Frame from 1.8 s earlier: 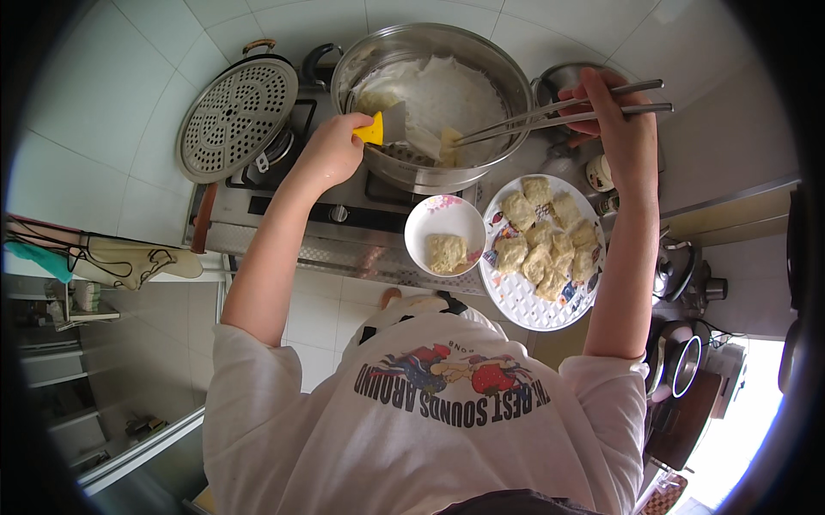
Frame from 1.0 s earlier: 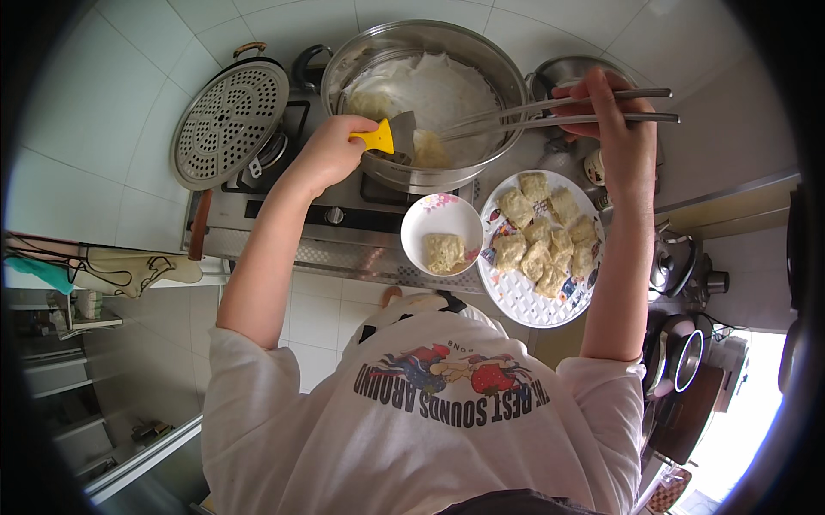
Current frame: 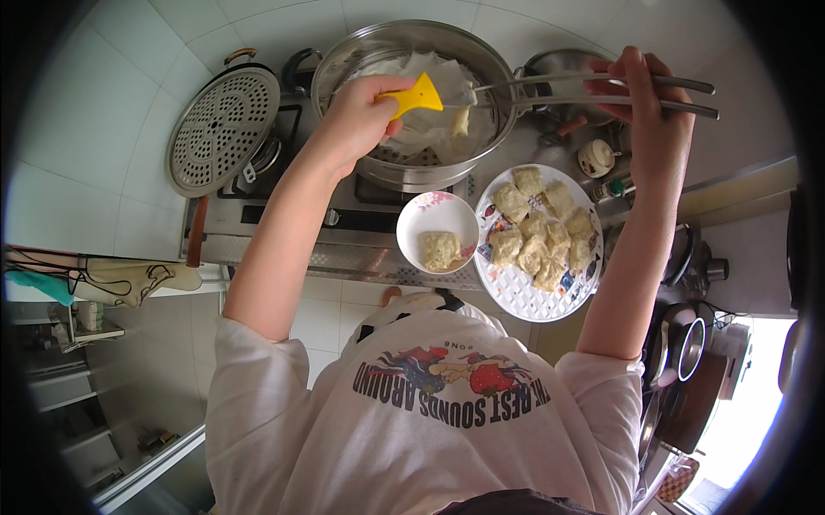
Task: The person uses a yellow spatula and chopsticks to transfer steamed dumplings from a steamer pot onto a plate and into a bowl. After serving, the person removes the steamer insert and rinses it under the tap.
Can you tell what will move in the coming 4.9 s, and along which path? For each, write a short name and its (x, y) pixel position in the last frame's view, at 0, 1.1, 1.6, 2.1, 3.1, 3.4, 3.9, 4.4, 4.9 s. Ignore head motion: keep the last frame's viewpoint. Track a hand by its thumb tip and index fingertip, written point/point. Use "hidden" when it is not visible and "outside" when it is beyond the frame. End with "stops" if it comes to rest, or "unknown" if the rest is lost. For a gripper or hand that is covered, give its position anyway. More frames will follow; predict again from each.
yellow-handled spatula: (428, 94) (386, 101) (368, 104) (397, 109) (503, 114) (568, 220) (555, 281) (549, 245) (274, 127)
long metal chopsticks: (586, 90) (547, 84) (488, 106) (517, 98) (683, 227) (654, 308) (602, 324) (675, 281) (442, 96)
steamed dumpling: (463, 113) (419, 108) (419, 108) (431, 107) (595, 132) (618, 221) (587, 282) (566, 280) hidden
left hand: (398, 101)/(415, 87) (363, 113)/(373, 96) (348, 116)/(355, 100) (376, 115)/(385, 103) (465, 133)/(480, 109) (544, 230)/(555, 216) (543, 280)/(554, 270) (517, 268)/(542, 243) (257, 170)/(260, 137)
right hand: (626, 50)/(611, 64) (575, 49)/(559, 54) (490, 82)/(494, 96) (522, 70)/(517, 83) (727, 280)/(708, 240) (662, 326)/(662, 323) (606, 329)/(607, 328) (705, 347)/(696, 318) (460, 77)/(447, 85)

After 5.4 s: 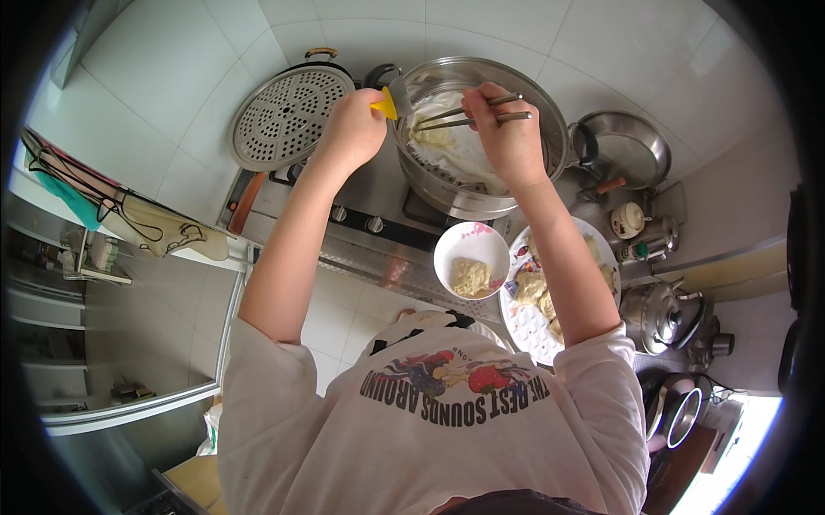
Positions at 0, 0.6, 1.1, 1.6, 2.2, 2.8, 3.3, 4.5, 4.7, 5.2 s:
yellow-handled spatula: (389, 103) (411, 110) (405, 118) (408, 111) (402, 89) (399, 103) (392, 87) (518, 88) (518, 117) (508, 128)
long metal chopsticks: (474, 115) (501, 115) (530, 126) (474, 104) (440, 64) (466, 88) (542, 121) (573, 149) (571, 150) (565, 146)
steamed dumpling: (432, 134) (432, 134) (432, 134) (442, 123) (443, 106) (436, 122) (434, 128) stops
left hand: (375, 110)/(378, 100) (404, 111)/(404, 110) (393, 110)/(400, 109) (387, 108)/(398, 103) (376, 90)/(390, 82) (386, 104)/(392, 98) (380, 94)/(384, 83) (467, 120)/(458, 107) (449, 137)/(445, 116) (436, 112)/(438, 103)
right hand: (467, 95)/(471, 102) (508, 90)/(505, 105) (535, 103)/(532, 111) (454, 85)/(471, 93) (406, 49)/(434, 55) (456, 66)/(460, 70) (582, 96)/(569, 101) (520, 98)/(523, 109) (530, 128)/(529, 135) (525, 136)/(525, 140)

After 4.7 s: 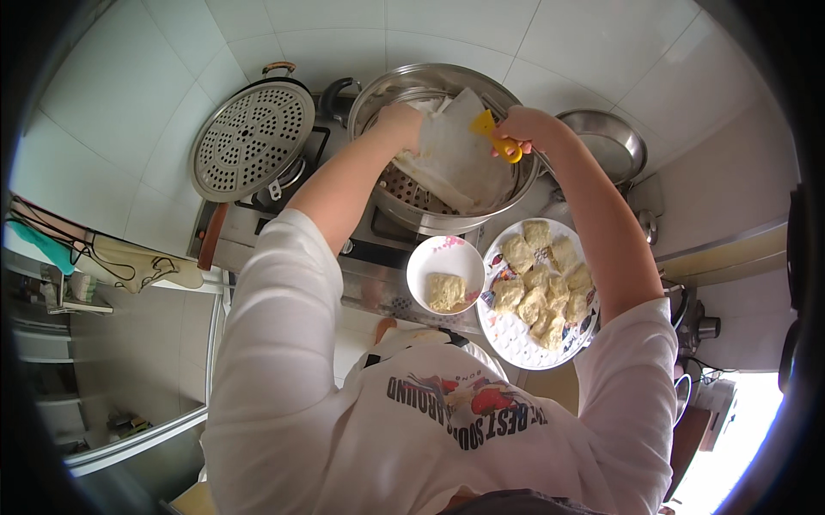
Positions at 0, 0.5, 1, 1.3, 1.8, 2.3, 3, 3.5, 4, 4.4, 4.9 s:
yellow-handled spatula: (485, 125) (474, 138) (438, 147) (445, 155) (435, 143) (421, 148) (440, 122) (590, 234) (533, 356) (527, 351) (529, 350)
long metal chopsticks: (541, 157) (535, 152) (510, 158) (517, 163) (512, 156) (498, 164) (516, 151) (621, 305) (565, 393) (567, 378) (564, 378)
steamed dumpling: (395, 142) (391, 142) (391, 134) (390, 135) (390, 135) (393, 133) (412, 97) (577, 199) (533, 331) (534, 335) (532, 339)
left hand: (412, 150)/(407, 128) (398, 124)/(400, 114) (391, 117)/(396, 110) (390, 112)/(394, 104) (392, 109)/(396, 104) (402, 116)/(401, 116) (412, 87)/(409, 78) (579, 167)/(567, 147) (524, 326)/(523, 312) (523, 337)/(529, 329) (524, 335)/(529, 327)
right hand: (497, 136)/(497, 144) (492, 145)/(493, 149) (462, 152)/(463, 159) (462, 161)/(468, 164) (454, 147)/(462, 149) (446, 153)/(448, 158) (464, 134)/(457, 142) (602, 256)/(598, 246) (541, 370)/(539, 365) (541, 360)/(537, 358) (541, 360)/(539, 358)

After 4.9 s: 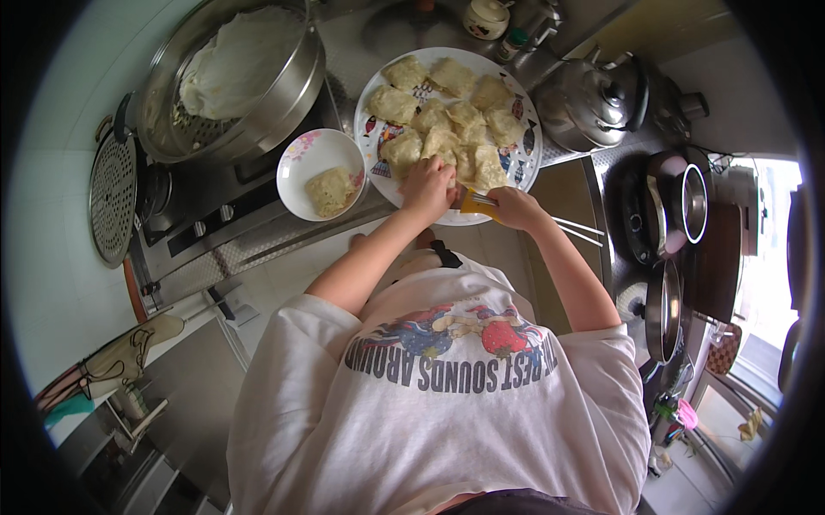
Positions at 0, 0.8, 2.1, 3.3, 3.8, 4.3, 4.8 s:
yellow-handled spatula: (472, 202) (381, 165) (434, 161) (98, 225) (104, 223) (107, 225) (97, 234)
long metal chopsticks: (534, 216) (453, 170) (490, 171) outside (327, 16) (350, 22) (297, 41)
steamed dumpling: (449, 191) (331, 156) (322, 155) stops
left hand: (452, 188)/(452, 177) (294, 220)/(290, 210) (359, 189)/(356, 176) (115, 223)/(112, 229) (114, 228)/(111, 235) (116, 234)/(113, 242) (200, 51)/(195, 51)
right hand: (491, 207)/(490, 205) (401, 166)/(403, 162) (466, 172)/(460, 156) unknown

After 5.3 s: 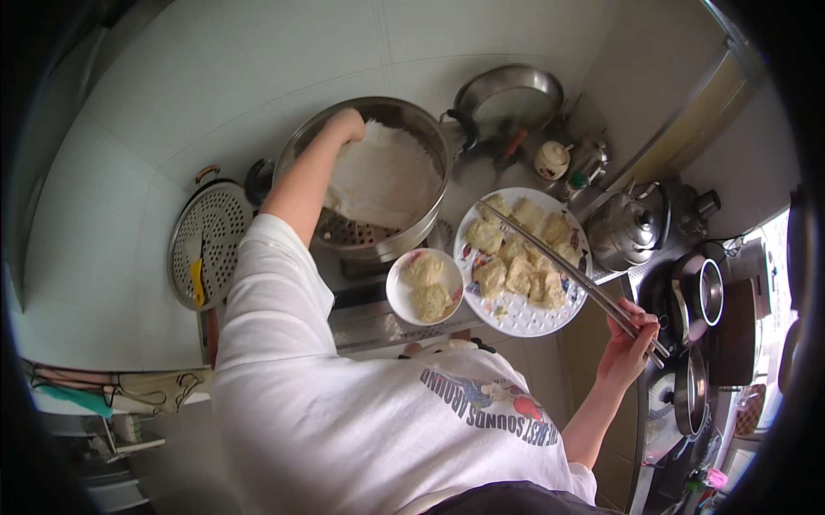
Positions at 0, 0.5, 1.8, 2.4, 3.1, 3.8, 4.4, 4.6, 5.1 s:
long metal chopsticks: (577, 276) (430, 227) (486, 118) (606, 310) outside outside (679, 504) (702, 473) (711, 455)
white steamer cloth: (383, 174) (373, 168) (327, 82) (330, 90) (751, 331) (723, 426) (712, 451) stops
left hand: (353, 136)/(354, 135) (341, 130)/(336, 128) (299, 15)/(300, 17) (289, 2)/outside unknown
right hand: (656, 326)/(636, 319) (440, 223)/(434, 220) (501, 100)/(488, 109) (642, 361)/(631, 359) outside outside outside (703, 479)/(701, 475) (715, 456)/(712, 453)

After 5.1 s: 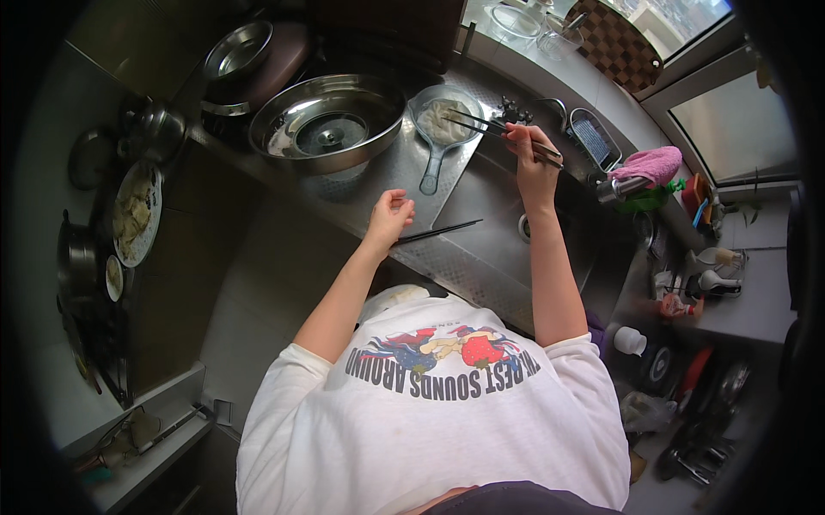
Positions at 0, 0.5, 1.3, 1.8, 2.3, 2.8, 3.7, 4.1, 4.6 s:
long metal chopsticks: (505, 134) (502, 139) (529, 159) (531, 173) (483, 170) (445, 184) (489, 158) (486, 177) (497, 152)
white steamer cloth: (445, 120) (439, 118) (443, 133) (441, 131) (430, 133) (436, 129) (417, 133) (404, 126) (415, 140)
blue plastic water ladle: (445, 124) (446, 122) (449, 135) (448, 134) (448, 134) (448, 135) (441, 134) (434, 133) (430, 138)
left hand: (411, 203)/(405, 193) (439, 177)/(435, 162) (430, 194)/(432, 176) (427, 191)/(431, 176) (426, 190)/(432, 176) (430, 191)/(433, 177) (433, 190)/(436, 178) (435, 193)/(431, 178) (370, 234)/(367, 215)
right hand: (519, 128)/(511, 130) (513, 134)/(506, 137) (561, 152)/(549, 159) (574, 181)/(559, 186) (474, 177)/(483, 172) (436, 203)/(439, 195) (492, 149)/(492, 153) (483, 174)/(485, 171) (502, 148)/(501, 147)

